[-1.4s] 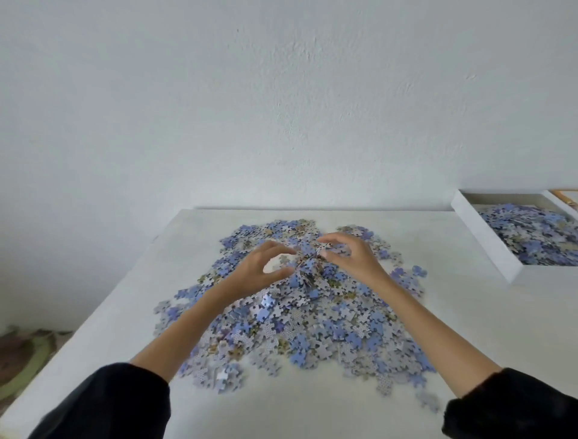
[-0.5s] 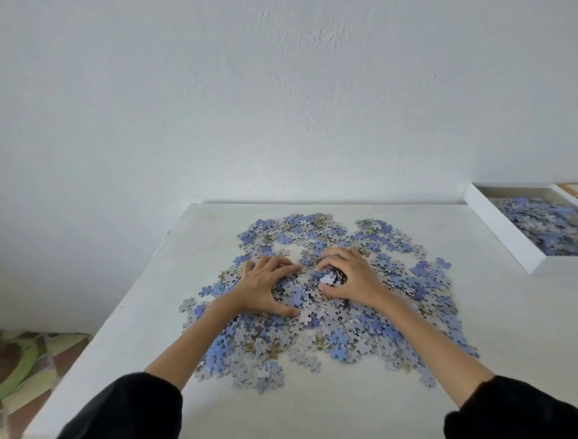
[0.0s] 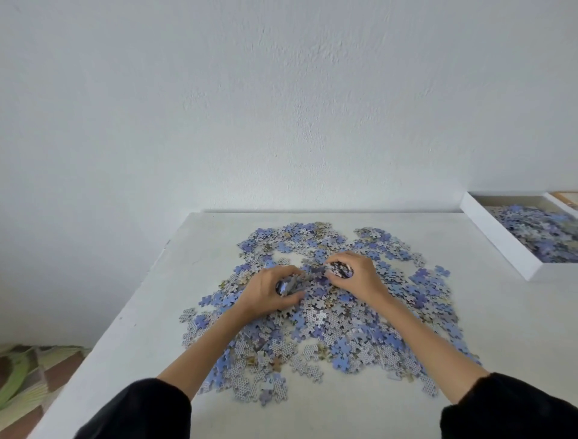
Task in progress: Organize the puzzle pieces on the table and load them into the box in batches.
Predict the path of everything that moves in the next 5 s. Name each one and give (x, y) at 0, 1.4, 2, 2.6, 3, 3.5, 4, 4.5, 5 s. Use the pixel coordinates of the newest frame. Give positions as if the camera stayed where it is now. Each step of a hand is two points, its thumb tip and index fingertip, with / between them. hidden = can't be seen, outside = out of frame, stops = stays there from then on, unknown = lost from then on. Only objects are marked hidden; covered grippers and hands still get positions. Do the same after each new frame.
handful of puzzle pieces: (289, 285) (363, 228) (530, 199) (559, 233) hidden hidden hidden hidden hidden
handful of puzzle pieces: (340, 270) (421, 221) (570, 175) (558, 206) hidden hidden hidden hidden hidden
left hand: (307, 290)/(308, 274) (382, 232)/(381, 222) (546, 205)/(552, 192) outside/(575, 239) (557, 246)/(560, 239) (563, 217)/(568, 217) (491, 232)/(497, 228) (361, 282)/(353, 261) (306, 339)/(304, 268)
right hand: (327, 276)/(323, 261) (404, 229)/(399, 217) (552, 182)/(545, 171) (543, 208)/(538, 201) (530, 211)/(526, 210) (540, 191)/(533, 196) (483, 199)/(480, 198) (368, 263)/(362, 249) (332, 341)/(325, 275)

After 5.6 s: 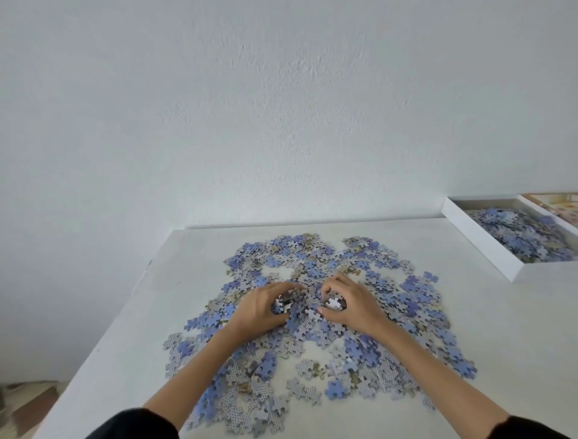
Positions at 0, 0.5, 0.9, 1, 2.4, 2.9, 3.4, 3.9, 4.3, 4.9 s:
handful of puzzle pieces: (286, 302) (272, 286) (260, 286) (260, 286) (446, 227) (536, 221) (542, 239) hidden hidden hidden
handful of puzzle pieces: (334, 302) (325, 308) (317, 303) (318, 300) (490, 200) (550, 193) (529, 206) hidden hidden hidden
left hand: (291, 310)/(306, 286) (290, 289)/(291, 272) (282, 287)/(279, 270) (281, 287)/(278, 269) (459, 233)/(464, 216) (556, 227)/(561, 212) (561, 244)/(554, 234) (525, 225)/(498, 218) (542, 218)/(519, 218) (542, 236)/(530, 232)
right hand: (316, 310)/(319, 299) (311, 330)/(302, 277) (303, 311)/(301, 285) (304, 306)/(302, 286) (471, 202)/(468, 198) (531, 197)/(527, 193) (516, 208)/(511, 203) (515, 209)/(509, 208) (522, 203)/(515, 203) (517, 206)/(506, 209)

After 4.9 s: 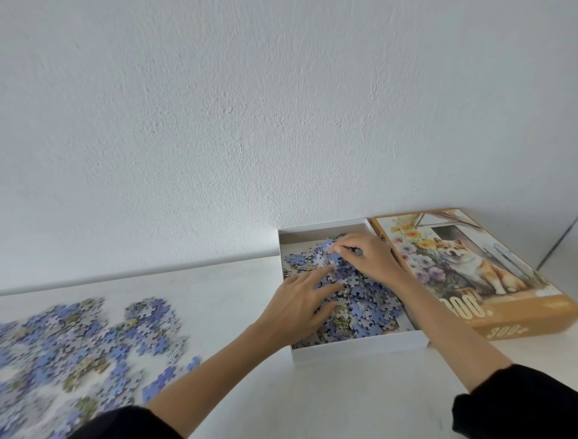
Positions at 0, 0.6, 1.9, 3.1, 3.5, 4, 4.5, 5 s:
handful of puzzle pieces: hidden hidden hidden outside outside outside outside (119, 350)
handful of puzzle pieces: hidden hidden hidden outside outside outside (17, 401) (202, 303)
left hand: (336, 299)/(340, 285) (318, 285)/(323, 272) outside outside outside outside outside (156, 360)/(152, 356)
right hand: (335, 246)/(327, 248) (338, 239)/(332, 236) outside/(15, 415) outside outside outside outside (185, 302)/(174, 298)

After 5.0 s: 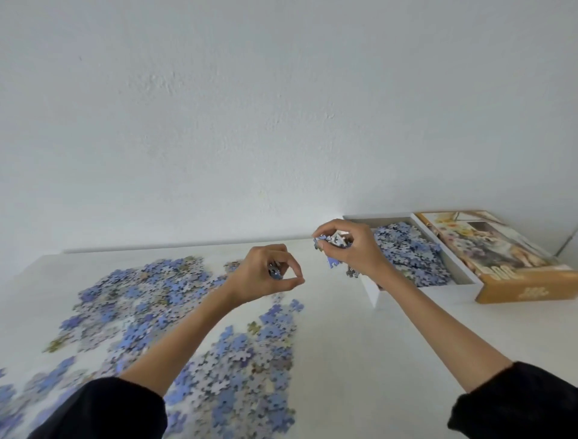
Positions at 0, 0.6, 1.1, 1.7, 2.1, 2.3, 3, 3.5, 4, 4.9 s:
pile of blue and grey puzzle pieces: (163, 339) (163, 339) (163, 339) (163, 339) (163, 339) (163, 339) (163, 339) (163, 339) (172, 367) (176, 353)
handful of puzzle pieces: (276, 270) (396, 251) (401, 270) hidden hidden hidden hidden hidden hidden hidden
handful of puzzle pieces: (334, 243) (415, 220) (409, 235) hidden hidden hidden hidden hidden hidden hidden
left hand: (303, 278)/(301, 275) (418, 259)/(414, 257) (421, 276)/(413, 270) (405, 261)/(405, 256) (376, 250)/(383, 248) (340, 253)/(347, 251) (137, 335)/(153, 320) (89, 321)/(105, 303) (86, 284)/(103, 267) (129, 256)/(146, 251)
right hand: (320, 242)/(315, 238) (402, 221)/(401, 216) (398, 236)/(394, 235) (399, 233)/(392, 229) (377, 227)/(369, 220) (344, 228)/(336, 222) (190, 306)/(182, 297) (195, 304)/(187, 293) (236, 276)/(247, 257) (198, 253)/(198, 246)

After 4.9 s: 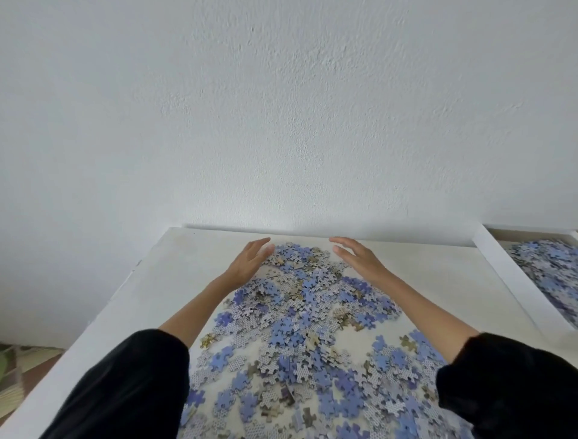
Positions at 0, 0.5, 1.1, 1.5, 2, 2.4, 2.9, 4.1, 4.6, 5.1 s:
pile of blue and grey puzzle pieces: (307, 348) (307, 345) (306, 347) (305, 352) (305, 361) (305, 358) (310, 353) stops
left hand: (275, 245)/(272, 237) (299, 247)/(300, 238) (303, 253)/(302, 251) (283, 258)/(287, 254) (194, 325)/(206, 298) (218, 313)/(221, 297) (206, 343)/(203, 318) outside/(308, 375) (238, 401)/(253, 354) (168, 351)/(189, 341)
right hand: (333, 249)/(327, 240) (309, 256)/(308, 240) (308, 263)/(303, 251) (329, 265)/(322, 251) (402, 307)/(398, 293) (395, 314)/(391, 295) (404, 347)/(404, 325) outside/(327, 397) outside/(292, 386) outside/(217, 414)

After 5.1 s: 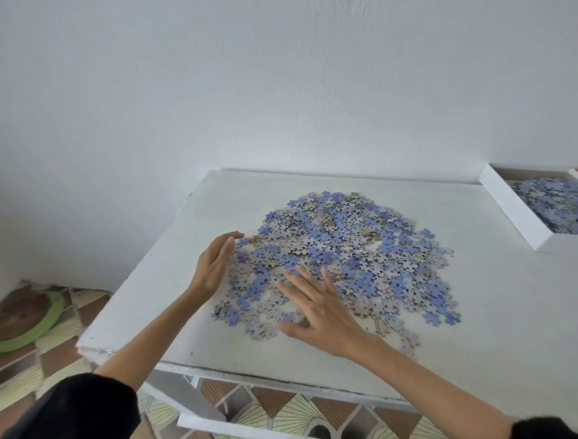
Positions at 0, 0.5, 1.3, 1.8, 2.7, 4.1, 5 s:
pile of blue and grey puzzle pieces: (334, 262) (338, 260) (339, 255) (342, 251) (342, 253) (338, 257) (338, 257)
handful of puzzle pieces: hidden hidden hidden hidden hidden (317, 229) (332, 207)
handful of puzzle pieces: hidden hidden hidden hidden hidden (355, 231) (392, 200)
left hand: (234, 238)/(247, 235) (193, 233)/(219, 232) (272, 271)/(269, 241) (327, 309)/(325, 251) (306, 233)/(286, 210) (330, 231)/(333, 222) (351, 211)/(353, 204)
right hand: (275, 324)/(274, 276) (262, 301)/(246, 273) (310, 286)/(297, 259) (368, 356)/(367, 287) (386, 245)/(393, 219) (345, 239)/(343, 229) (380, 204)/(373, 196)

